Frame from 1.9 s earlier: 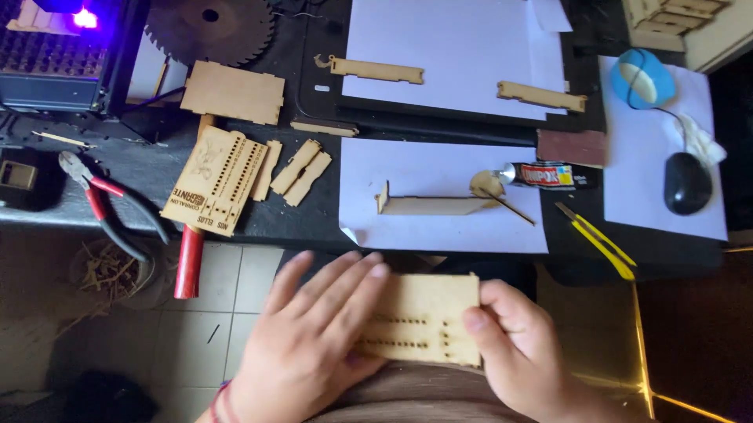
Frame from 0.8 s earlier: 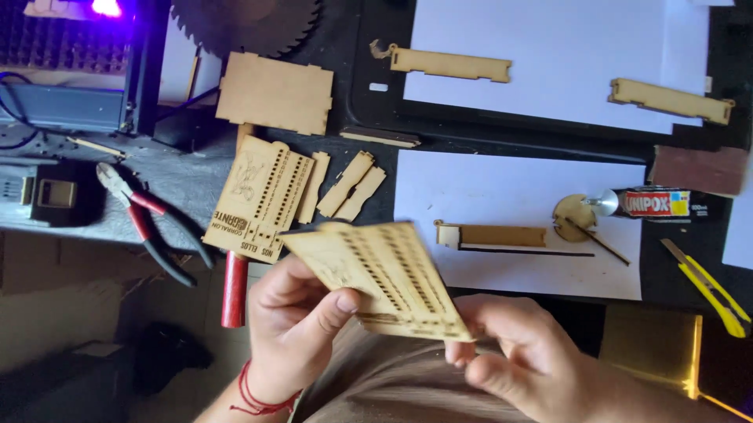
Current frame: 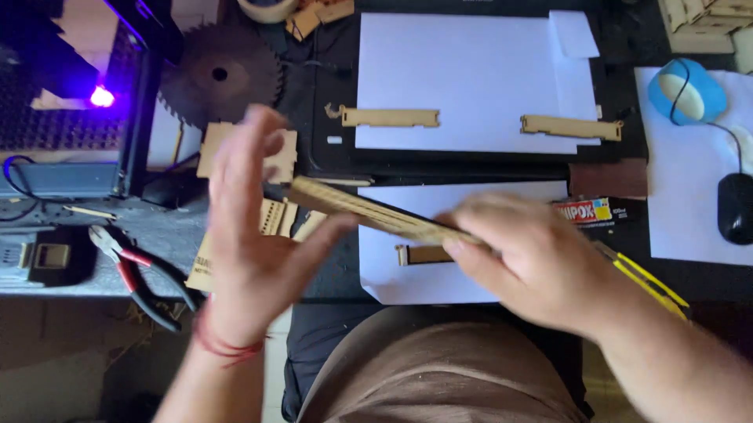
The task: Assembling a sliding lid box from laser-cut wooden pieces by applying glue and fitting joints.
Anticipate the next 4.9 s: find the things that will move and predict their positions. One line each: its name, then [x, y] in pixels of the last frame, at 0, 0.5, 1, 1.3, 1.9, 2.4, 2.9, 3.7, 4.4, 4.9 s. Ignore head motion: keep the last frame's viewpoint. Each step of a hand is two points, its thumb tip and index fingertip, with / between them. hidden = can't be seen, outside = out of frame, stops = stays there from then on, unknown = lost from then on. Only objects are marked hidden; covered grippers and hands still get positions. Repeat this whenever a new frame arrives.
engraved wooden panel with rows of holes: [388, 217] [362, 233] [364, 241] [364, 243] [364, 243] [362, 244] [358, 246] [343, 247] stops
left hand: [355, 214]/[252, 119] [311, 244]/[302, 232] [315, 245]/[307, 235] [314, 245]/[307, 235] [312, 245]/[307, 235] [310, 243]/[303, 241] [309, 248]/[303, 243] [257, 285]/[259, 282] [186, 321]/[194, 335] [212, 274]/[215, 288]
right hand: [446, 243]/[465, 256] [405, 215]/[396, 210] [409, 235]/[403, 227] [410, 237]/[401, 228] [409, 236]/[400, 229] [407, 239]/[400, 236] [412, 241]/[395, 242] [536, 319]/[535, 310] [554, 385]/[555, 398] [567, 368]/[557, 365]

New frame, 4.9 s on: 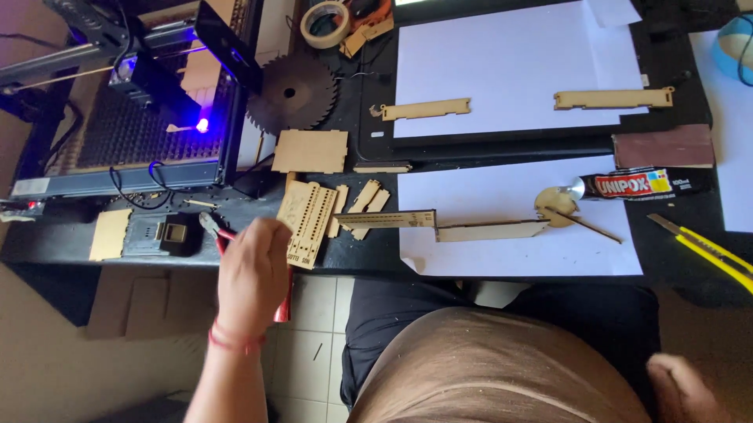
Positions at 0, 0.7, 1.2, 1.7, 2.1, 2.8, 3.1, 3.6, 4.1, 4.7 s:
notched wooden strip with eyelet: [613, 99] [613, 99] [613, 99] [613, 99] [618, 98] [665, 170] [539, 304] [559, 392] [508, 349] [503, 330]
left hand: [279, 232]/[281, 245] [350, 135]/[360, 137] [405, 86]/[395, 93] [558, 103]/[545, 99] [611, 106]/[598, 89] [709, 203]/[704, 169] [581, 341]/[591, 296] [483, 352]/[511, 353] [511, 363]/[509, 363] [507, 344]/[498, 351]
right hand: [645, 370]/[635, 368] [617, 340]/[620, 351] [621, 337]/[627, 351] [610, 328]/[626, 354] [615, 331]/[627, 357] [606, 326]/[619, 347] [727, 400]/[622, 334] [569, 328]/[576, 340] [505, 331]/[491, 283] [533, 385]/[529, 370]

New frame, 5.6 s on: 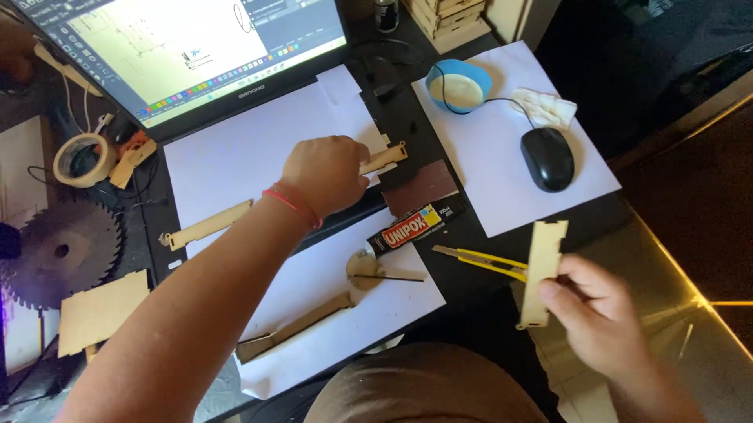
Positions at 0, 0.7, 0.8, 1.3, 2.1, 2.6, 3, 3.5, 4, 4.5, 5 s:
notched wooden strip with eyelet: [541, 275] [522, 285] [539, 284] [458, 346] [378, 414] [402, 357] [366, 301] [373, 288] [401, 317] [441, 408] [447, 421]
notched wooden strip with eyelet: [376, 161] [362, 136] [317, 153] outside outside [312, 379] [289, 335] [292, 338] [297, 363] [311, 393] [316, 405]
left hand: [362, 177]/[363, 162] [338, 162]/[342, 155] [307, 166]/[316, 151] outside outside/[313, 417] outside/[250, 397] [214, 379]/[224, 362] [211, 378]/[225, 355] [218, 410]/[229, 391] outside outside/[231, 422]
right hand: [540, 287]/[528, 279] [518, 294]/[504, 289] [532, 301]/[516, 288] [413, 364]/[408, 367] [352, 411]/[339, 409] [368, 363]/[360, 345] [337, 304]/[339, 306] [347, 299]/[355, 313] [360, 320]/[355, 314] [378, 371]/[376, 371] [381, 409]/[392, 391]

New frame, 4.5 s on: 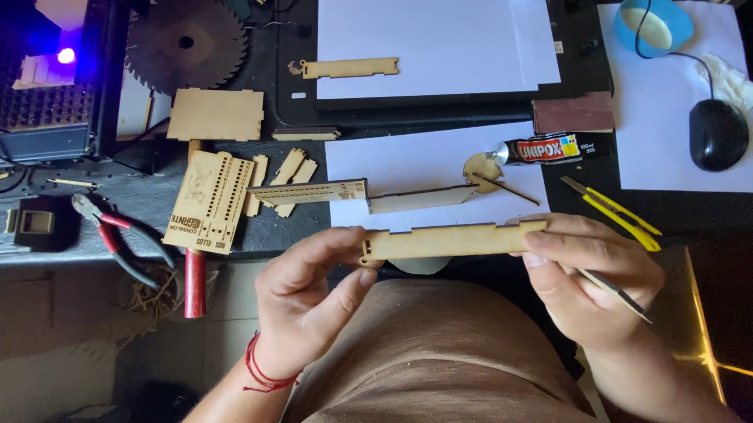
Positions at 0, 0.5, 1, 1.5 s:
notched wooden strip with eyelet: [609, 291] [623, 300] [636, 323] [639, 311]
notched wooden strip with eyelet: [453, 241] [452, 255] [456, 262] [478, 271]
left hand: [372, 276]/[355, 234] [372, 282]/[355, 242] [375, 291]/[360, 248] [396, 308]/[397, 275]
right hand: [528, 245]/[531, 242] [529, 276]/[556, 261] [538, 284]/[560, 277] [555, 281]/[583, 270]

